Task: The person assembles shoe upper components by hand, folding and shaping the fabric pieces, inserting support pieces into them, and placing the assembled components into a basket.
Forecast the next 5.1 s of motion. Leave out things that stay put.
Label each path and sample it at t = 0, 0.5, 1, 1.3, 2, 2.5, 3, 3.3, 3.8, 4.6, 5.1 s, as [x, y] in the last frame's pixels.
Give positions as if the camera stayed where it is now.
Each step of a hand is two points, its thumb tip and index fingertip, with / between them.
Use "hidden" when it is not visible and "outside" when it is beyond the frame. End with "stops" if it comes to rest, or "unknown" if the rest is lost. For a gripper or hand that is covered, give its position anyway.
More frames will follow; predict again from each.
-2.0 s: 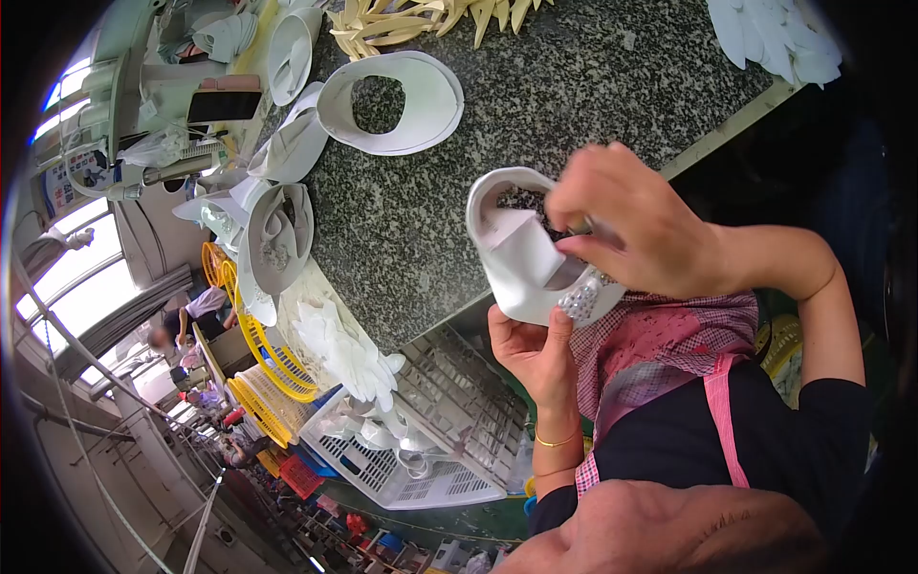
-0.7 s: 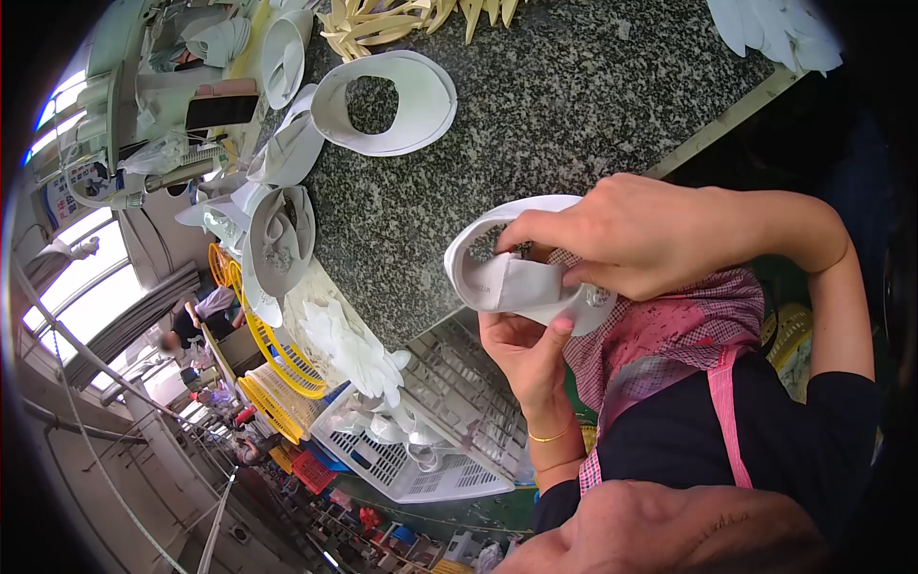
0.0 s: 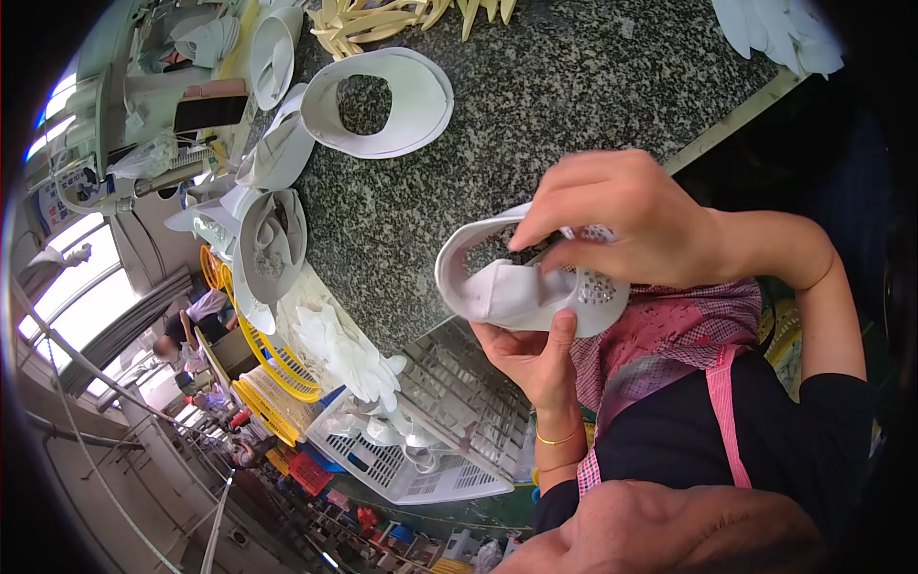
white rhinestone shoe upper: [524, 276] [514, 275] [504, 286] [505, 294] [517, 297] [521, 294] [524, 296] [533, 294] [534, 296] [540, 296] [534, 289]
left hand: [572, 307]/[479, 274] [572, 319]/[482, 289] [567, 313]/[470, 311] [563, 313]/[468, 325] [556, 330]/[482, 303] [548, 344]/[486, 311] [552, 338]/[485, 311] [542, 354]/[484, 305] [540, 353]/[495, 316] [540, 373]/[508, 330] [557, 368]/[503, 324]
right hand: [549, 267]/[537, 243] [573, 310]/[566, 294] [567, 309]/[562, 295] [564, 304]/[567, 293] [581, 333]/[579, 322] [577, 327]/[579, 318] [582, 342]/[587, 331] [588, 340]/[594, 327] [582, 341]/[587, 331] [584, 343]/[588, 334] [574, 359]/[576, 352]

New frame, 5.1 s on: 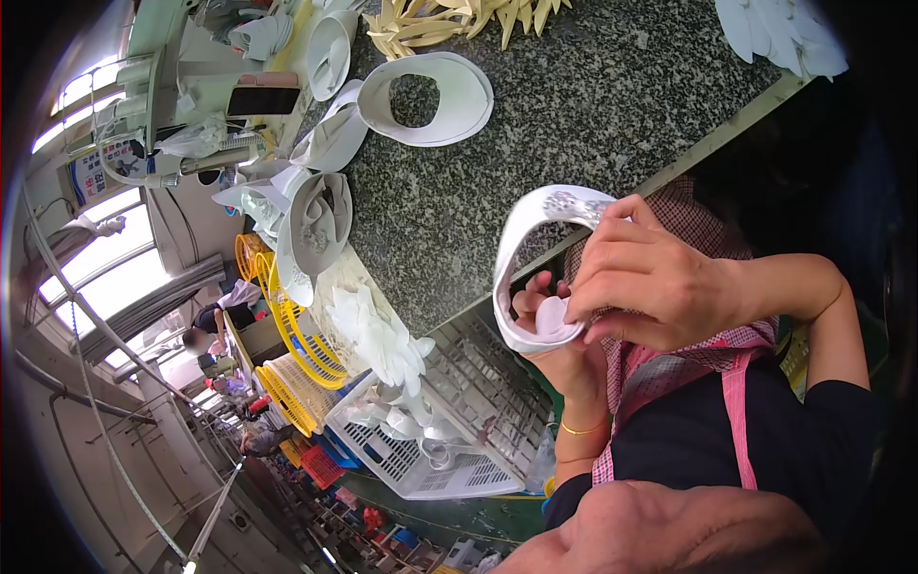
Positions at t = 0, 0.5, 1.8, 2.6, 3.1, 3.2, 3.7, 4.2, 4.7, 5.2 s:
white rhinestone shoe upper: [556, 258] [567, 235] [469, 183] [499, 159] [493, 147] [509, 164] [531, 176] [486, 153] [470, 155] [467, 152]
left hand: [574, 332]/[528, 297] [570, 330]/[543, 273] [576, 213]/[544, 196] [544, 177]/[534, 187] [545, 178]/[532, 173] [548, 197]/[540, 190] [548, 205]/[537, 173] [543, 185]/[518, 165] [530, 183]/[509, 161] [508, 185]/[507, 160]
right hand: [589, 321]/[591, 312] [591, 306]/[584, 305] [587, 165]/[560, 151] [587, 168]/[569, 149] [574, 154]/[561, 145] [586, 157]/[573, 151] [593, 160]/[575, 155] [570, 157]/[561, 144] [559, 146]/[552, 141] [564, 152]/[556, 144]

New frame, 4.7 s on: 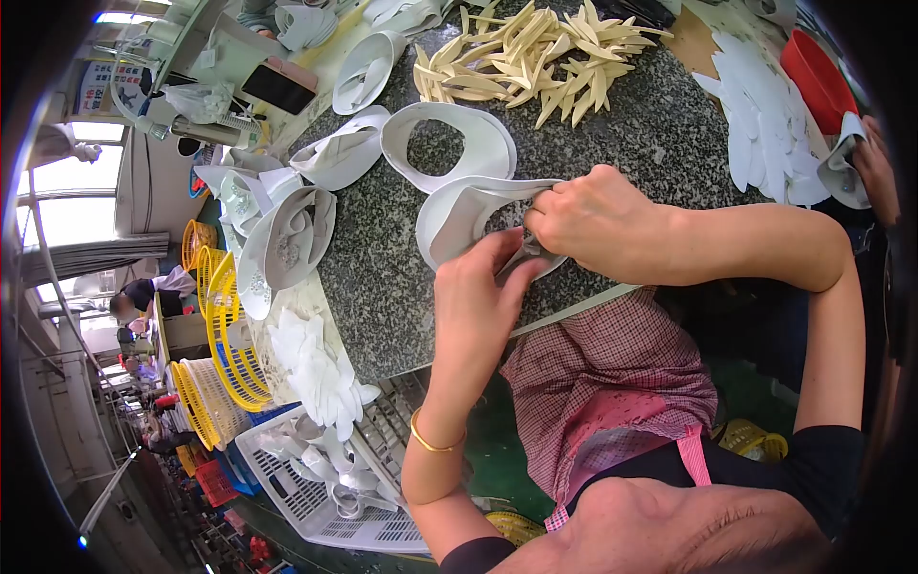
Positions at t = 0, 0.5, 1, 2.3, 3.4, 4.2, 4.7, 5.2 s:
white rhinestone shoe upper: [485, 218] [483, 215] [514, 240] [533, 278] [497, 276] [543, 277] [565, 250] [557, 252]
left hand: [534, 260]/[518, 234] [512, 257]/[516, 233] [538, 281]/[536, 259] [547, 309]/[552, 279] [490, 325]/[491, 307] [528, 334]/[539, 291] [559, 295]/[563, 277] [554, 308]/[559, 293]
right hand: [568, 233]/[563, 226] [571, 239]/[565, 231] [592, 257]/[589, 250] [606, 288]/[591, 267] [571, 318]/[575, 312] [572, 226]/[562, 216] [608, 277]/[593, 257] [604, 301]/[596, 285]

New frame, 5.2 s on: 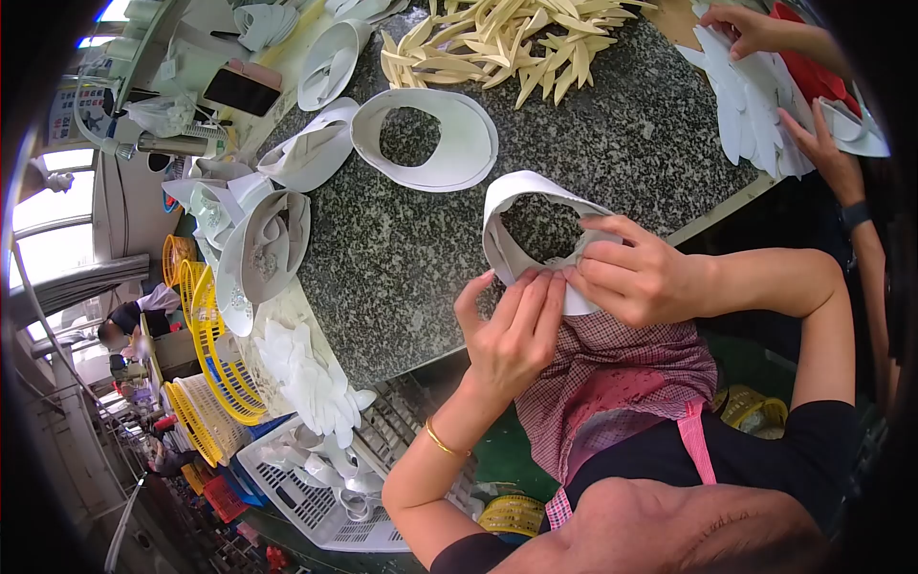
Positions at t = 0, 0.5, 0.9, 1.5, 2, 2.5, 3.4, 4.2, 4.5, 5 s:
white rhinestone shoe upper: [548, 238] [562, 249] [551, 252] [530, 239] [527, 228] [528, 230] [505, 269] [484, 266] [472, 258] [473, 248]
left hand: [550, 297]/[554, 281] [547, 306]/[553, 291] [553, 302]/[555, 283] [521, 303]/[507, 282] [538, 292]/[526, 266] [538, 287]/[523, 271] [482, 319]/[479, 296] [465, 322]/[459, 311] [464, 312]/[458, 310] [466, 310]/[458, 295]
right hand: [601, 286]/[592, 270] [619, 307]/[596, 284] [616, 279]/[611, 274] [591, 278]/[579, 265] [585, 275]/[582, 265] [578, 266]/[572, 254] [540, 332]/[533, 315] [539, 307]/[535, 288] [509, 296]/[507, 285] [505, 295]/[497, 282]

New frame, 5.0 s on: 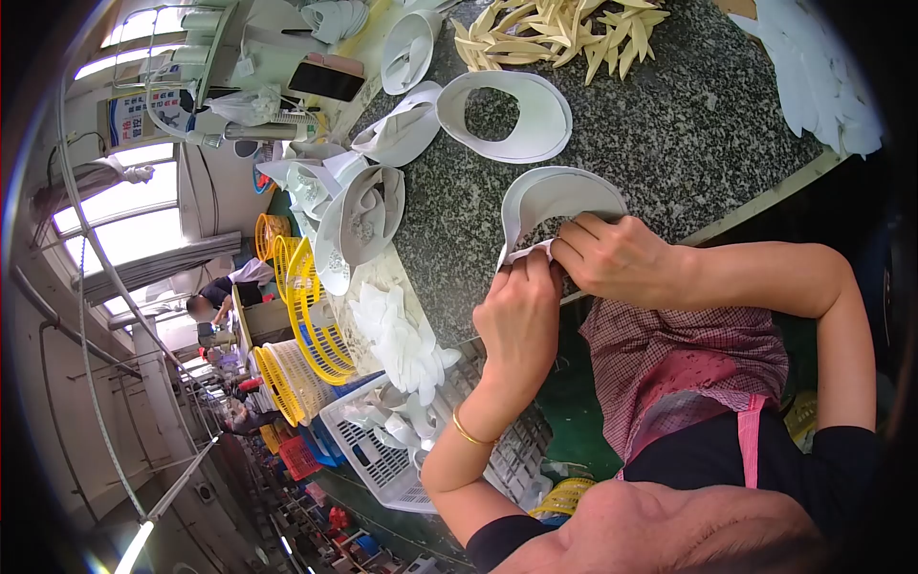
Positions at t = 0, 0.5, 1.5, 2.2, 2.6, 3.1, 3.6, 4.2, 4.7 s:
white rhinestone shoe upper: [552, 215] [562, 237] [506, 275] [505, 295] [495, 293] [499, 295] [467, 283] [557, 271] [557, 265]
left hand: [546, 273]/[539, 258] [542, 300]/[543, 269] [525, 315]/[522, 285] [517, 331]/[507, 301] [508, 324]/[504, 301] [515, 336]/[513, 318] [503, 340]/[461, 340] [561, 300]/[560, 293] [491, 335]/[510, 309]
right hand: [582, 260]/[574, 247] [594, 287]/[585, 268] [576, 283]/[557, 263] [572, 292]/[561, 277] [560, 301]/[529, 282] [564, 294]/[538, 280] [497, 301]/[502, 296] [573, 277]/[550, 273] [596, 244]/[569, 241]

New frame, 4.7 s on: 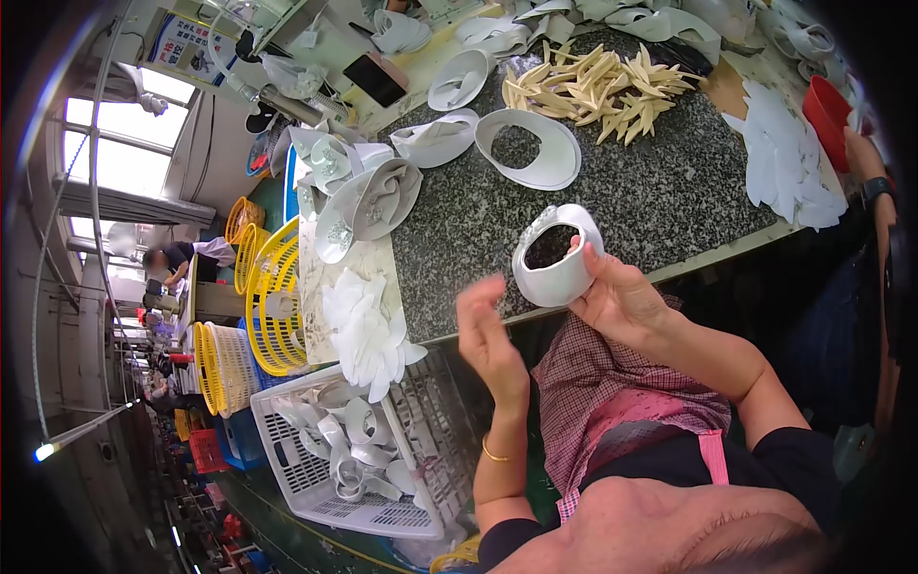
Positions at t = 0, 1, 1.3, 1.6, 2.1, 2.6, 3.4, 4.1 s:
white rhinestone shoe upper: [556, 255] [567, 306] [562, 323] [557, 358] [324, 457] hidden hidden hidden
white rhinestone shoe upper: [528, 148] [528, 148] [528, 148] [528, 148] [528, 148] [528, 148] [507, 141] [532, 259]
left hand: [494, 297]/[509, 287] [533, 326]/[556, 322] [531, 329]/[543, 321] [516, 350]/[529, 342] [317, 502]/[318, 483] [463, 500]/[449, 503] [489, 381]/[496, 378] [454, 275]/[480, 265]
right hand: [592, 240]/[568, 240] [598, 260]/[583, 283] [577, 282]/[575, 296] [573, 295]/[573, 332] [567, 291]/[555, 337] [556, 276]/[561, 289] [528, 166]/[521, 161] [552, 218]/[533, 222]

